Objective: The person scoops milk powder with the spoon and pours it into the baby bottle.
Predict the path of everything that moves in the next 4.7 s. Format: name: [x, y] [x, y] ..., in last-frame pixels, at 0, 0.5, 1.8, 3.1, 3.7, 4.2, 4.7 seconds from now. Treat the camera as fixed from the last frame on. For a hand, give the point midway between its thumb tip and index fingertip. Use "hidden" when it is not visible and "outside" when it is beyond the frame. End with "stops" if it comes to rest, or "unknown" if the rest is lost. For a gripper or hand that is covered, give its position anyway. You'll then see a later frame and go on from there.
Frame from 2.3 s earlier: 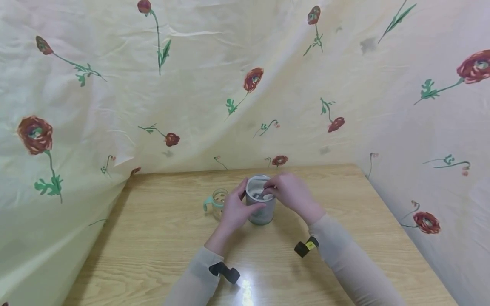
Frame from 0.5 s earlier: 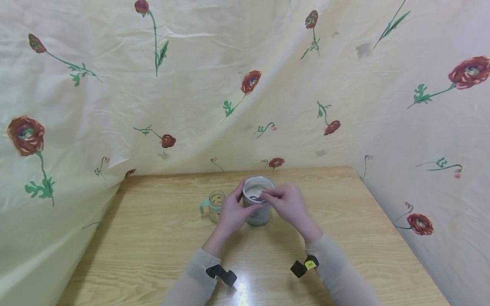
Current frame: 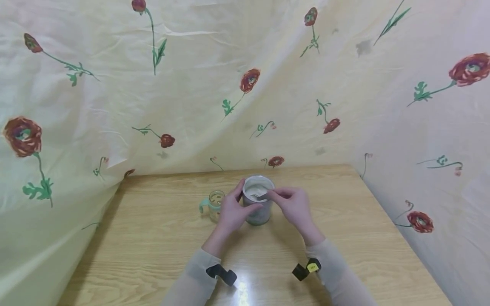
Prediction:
metal measuring spoon: [263, 196] [265, 196] [273, 186] stops
right hand: [275, 192] [280, 194] [292, 189] stops

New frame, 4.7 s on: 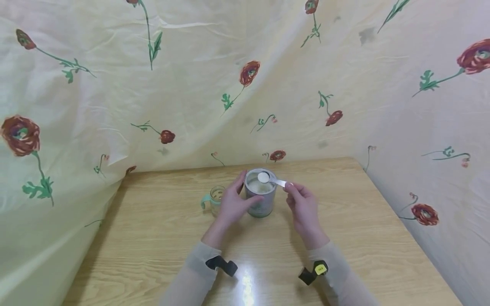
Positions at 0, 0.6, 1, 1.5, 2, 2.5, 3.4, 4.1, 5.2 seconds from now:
metal measuring spoon: [276, 181] [269, 181] [264, 181] [253, 184] [237, 191] [231, 193] [226, 195] [226, 197] [225, 200]
left hand: [262, 182] [230, 183] [220, 188] [222, 194] [224, 196] [223, 197] stops
right hand: [295, 185] [290, 186] [285, 187] [274, 190] [258, 196] [250, 197] [244, 200] [242, 202] [237, 205]

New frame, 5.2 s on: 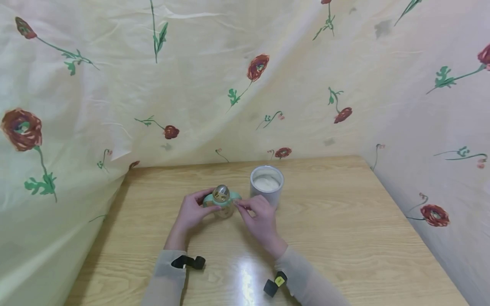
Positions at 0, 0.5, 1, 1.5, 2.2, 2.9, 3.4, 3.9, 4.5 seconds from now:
metal measuring spoon: [231, 199] [231, 198] [230, 199] [232, 199] [231, 199] [232, 199] [232, 195] [239, 191] [259, 176]
left hand: [227, 198] [227, 198] [227, 198] [227, 199] [227, 198] [227, 199] [226, 198] [226, 197] [222, 188]
right hand: [244, 204] [244, 204] [244, 205] [246, 202] [244, 204] [246, 203] [248, 200] [256, 196] [279, 181]

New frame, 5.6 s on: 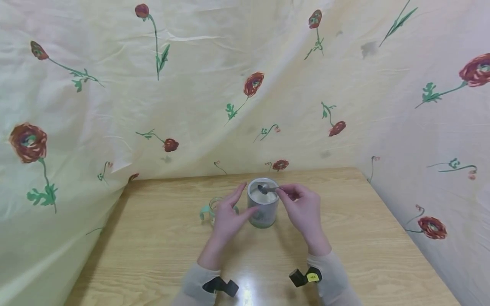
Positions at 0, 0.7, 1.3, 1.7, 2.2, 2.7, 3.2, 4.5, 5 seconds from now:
metal measuring spoon: [272, 190] [271, 191] [267, 193] [261, 193] [260, 197] [261, 198] [268, 197] [276, 191] [276, 192]
right hand: [287, 190] [280, 193] [276, 194] [271, 195] [270, 196] [270, 196] [282, 194] [296, 192] [296, 192]

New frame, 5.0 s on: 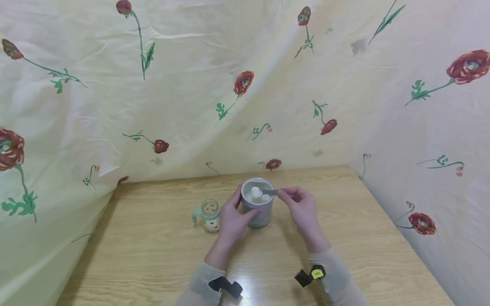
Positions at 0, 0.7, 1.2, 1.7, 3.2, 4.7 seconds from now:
left hand: [260, 196] [260, 195] [260, 196] [261, 196] [256, 194] [207, 200]

